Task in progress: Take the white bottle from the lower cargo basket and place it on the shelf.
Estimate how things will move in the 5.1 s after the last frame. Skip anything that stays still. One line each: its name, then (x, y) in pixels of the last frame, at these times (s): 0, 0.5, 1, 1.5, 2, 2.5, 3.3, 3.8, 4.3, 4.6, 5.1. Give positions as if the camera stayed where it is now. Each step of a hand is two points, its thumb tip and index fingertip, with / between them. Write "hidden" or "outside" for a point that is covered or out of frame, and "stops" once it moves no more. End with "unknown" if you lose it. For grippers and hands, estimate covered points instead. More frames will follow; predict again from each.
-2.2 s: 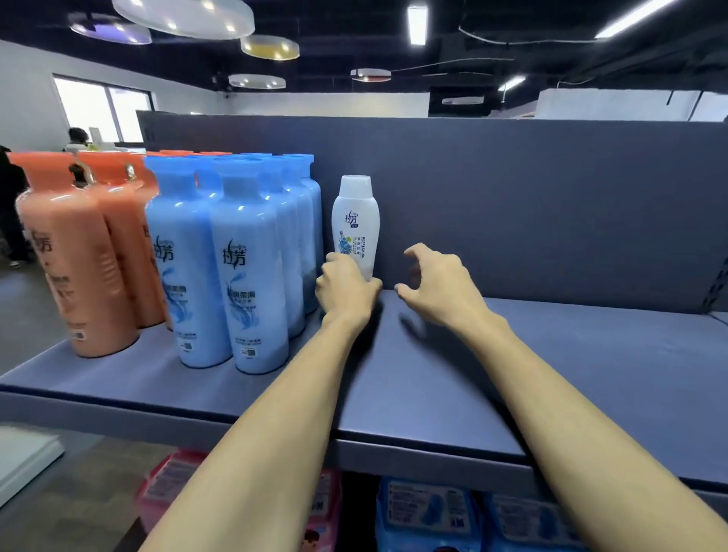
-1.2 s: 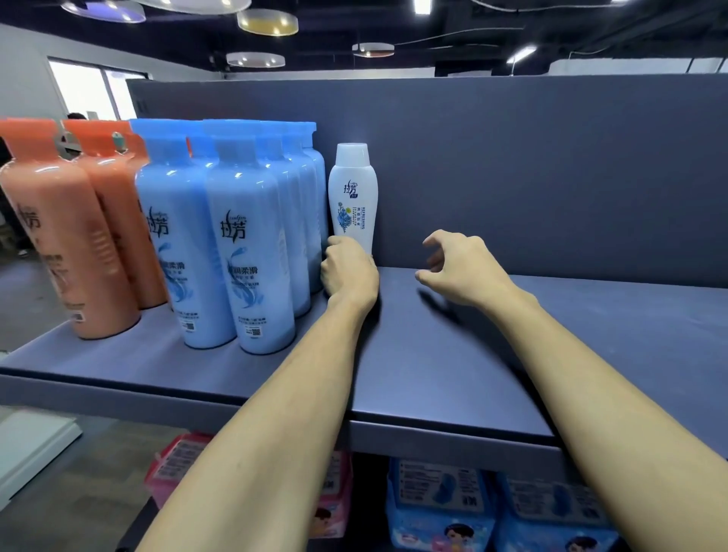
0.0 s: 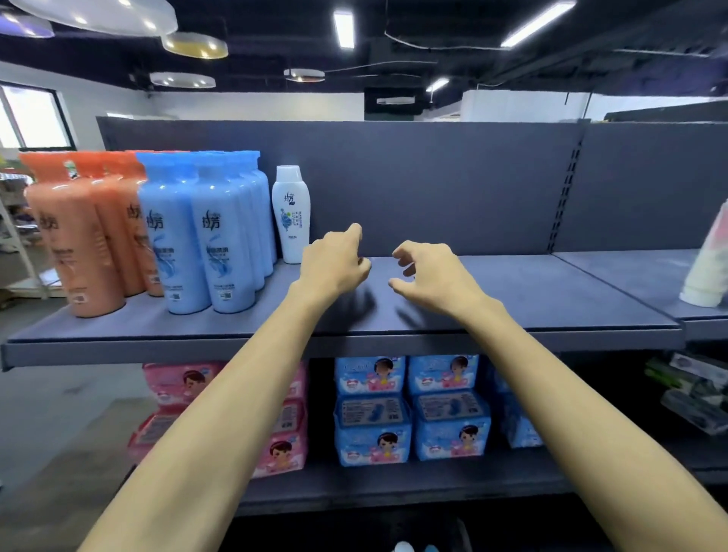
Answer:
white bottle with blue print: hidden hidden outside outside outside outside (380, 464) (363, 334) (348, 232) (342, 223) (338, 243)
left hand: (359, 257)/(352, 245) (389, 395)/(390, 380) outside/(391, 547) outside outside outside (342, 471)/(336, 446) (329, 359)/(316, 353) (295, 245)/(280, 242) (303, 212)/(290, 211) (300, 230)/(283, 230)
right hand: (393, 280)/(396, 258) (418, 391)/(417, 358) outside/(429, 537) outside outside outside (382, 445)/(387, 415) (370, 282)/(376, 269) (344, 179)/(355, 178) (336, 172)/(350, 176) (339, 210)/(349, 204)

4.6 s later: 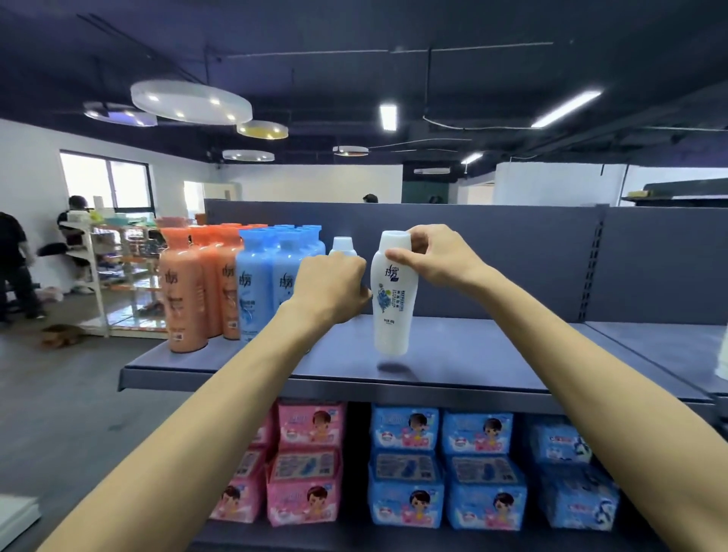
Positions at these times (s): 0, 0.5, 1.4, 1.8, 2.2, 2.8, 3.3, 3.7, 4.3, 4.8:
white bottle with blue print: (394, 293) (389, 308) (375, 301) (363, 292) (356, 283) (341, 276) stops
left hand: (361, 280)/(351, 279) (356, 293)/(343, 293) (340, 333)/(332, 329) (341, 337)/(332, 338) (350, 321)/(341, 324) (351, 324)/(344, 325) (350, 324)/(343, 326) (357, 327)/(349, 328) (379, 290)/(371, 292) (410, 317)/(395, 309)
right hand: (388, 252)/(398, 254) (387, 279)/(395, 274) (376, 348)/(385, 332) (363, 335)/(374, 321) (356, 325)/(364, 312) (346, 317)/(354, 312) (346, 317)/(348, 309) (365, 331)/(374, 313) (388, 332)/(403, 313) (432, 334)/(445, 316)

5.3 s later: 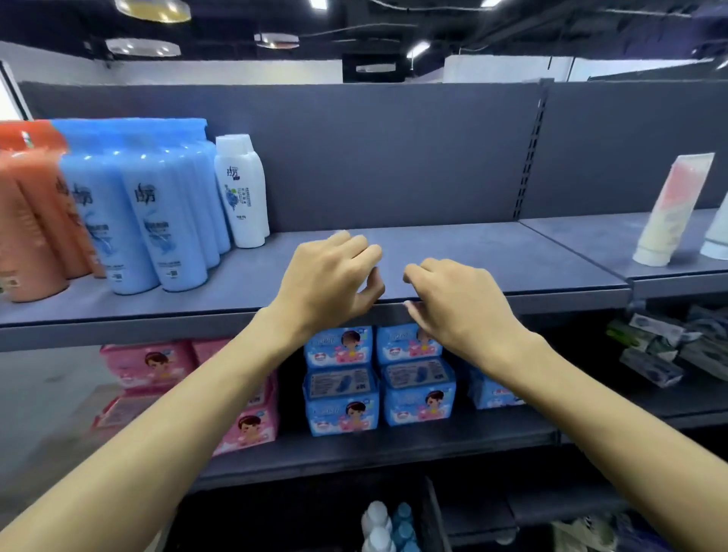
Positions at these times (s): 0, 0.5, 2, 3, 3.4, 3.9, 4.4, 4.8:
white bottle with blue print: hidden outside outside (326, 497) (301, 444) (270, 386) (264, 232) (269, 209)
left hand: (368, 263)/(358, 268) (385, 471)/(378, 471) outside (300, 520)/(293, 510) (292, 432)/(286, 429) (272, 361)/(270, 359) (257, 241)/(248, 243) (243, 209)/(238, 209)
right hand: (403, 292)/(412, 281) (417, 478)/(424, 455) outside (335, 498)/(338, 467) (314, 431)/(321, 400) (296, 361)/(302, 322) (282, 199)/(294, 166) (275, 177)/(288, 149)

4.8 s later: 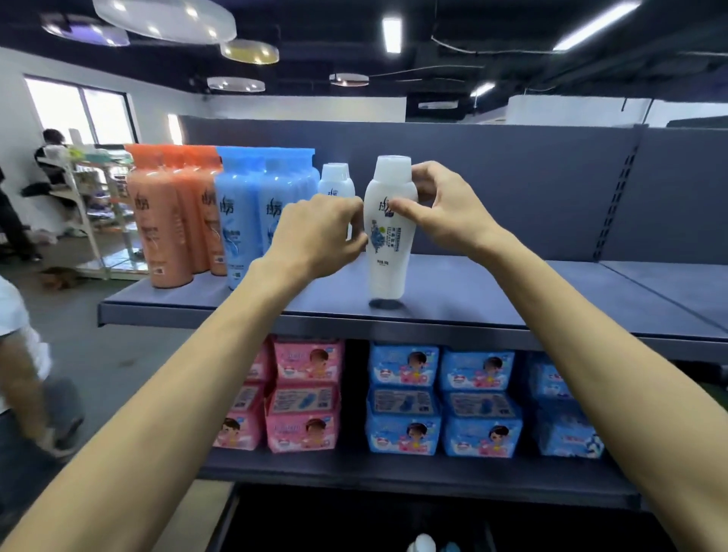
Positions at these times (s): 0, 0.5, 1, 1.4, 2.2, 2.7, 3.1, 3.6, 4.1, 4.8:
white bottle with blue print: (390, 229) (385, 238) (383, 235) (367, 229) (337, 218) stops
left hand: (359, 228)/(353, 227) (357, 243)/(352, 244) (340, 260)/(336, 253) (325, 260)/(320, 254) (318, 269)/(313, 267) (318, 267)/(313, 265) (318, 267)/(313, 268) (327, 266)/(320, 262) (364, 265)/(354, 256) (446, 439)/(435, 427)
right hand: (391, 202)/(402, 179) (387, 221)/(395, 204) (380, 288)/(390, 271) (364, 278)/(375, 268) (335, 262)/(343, 256) (331, 260)/(341, 260) (332, 267)/(353, 267) (354, 271)/(369, 253) (395, 274)/(404, 251) (472, 420)/(469, 382)

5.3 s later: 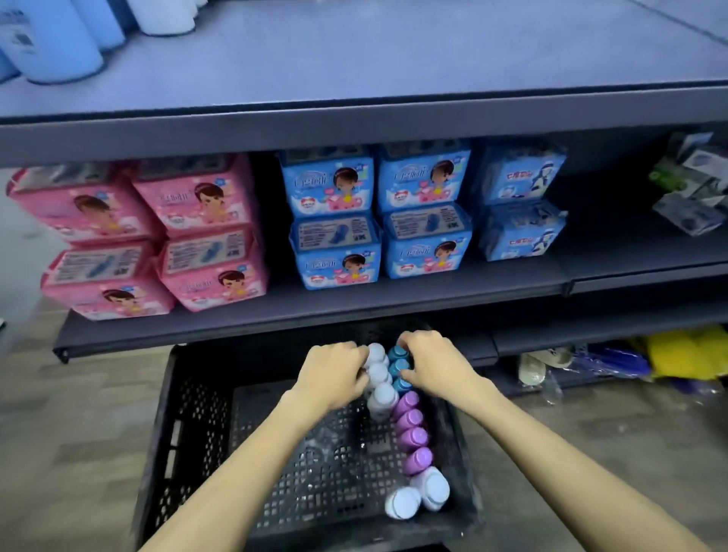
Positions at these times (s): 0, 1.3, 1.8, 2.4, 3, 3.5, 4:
white bottle with blue print: (382, 401) (370, 401) (357, 353) (329, 277) (279, 136) outside outside
left hand: (367, 368)/(360, 360) (340, 414)/(337, 410) (326, 354)/(322, 346) (288, 279)/(283, 276) (232, 190)/(225, 186) outside outside
right hand: (401, 371)/(402, 349) (377, 406)/(379, 401) (352, 359)/(366, 334) (323, 277)/(332, 245) (273, 113)/(275, 77) outside outside

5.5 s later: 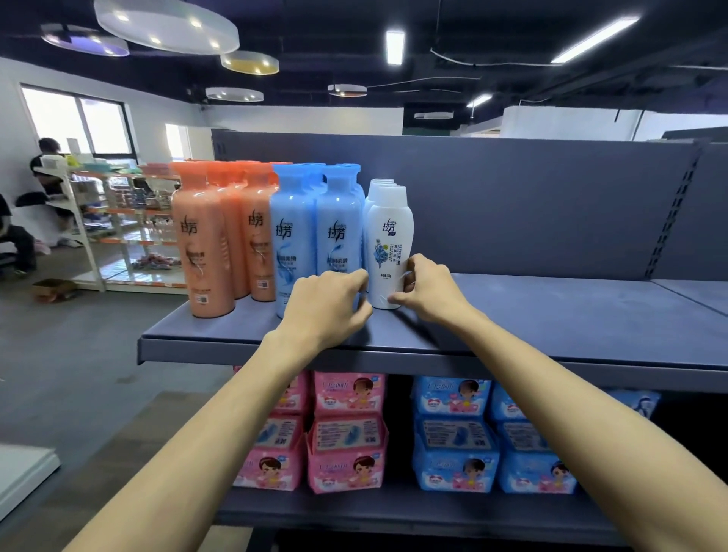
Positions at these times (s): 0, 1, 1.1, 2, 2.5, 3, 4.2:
white bottle with blue print: outside outside outside outside outside outside (485, 520)
left hand: (366, 297)/(358, 289) (412, 314)/(401, 306) (434, 320)/(419, 312) outside outside outside (431, 507)/(423, 497)
right hand: (389, 300)/(404, 276) (416, 318)/(429, 290) (435, 324)/(446, 296) outside outside outside (478, 506)/(485, 480)

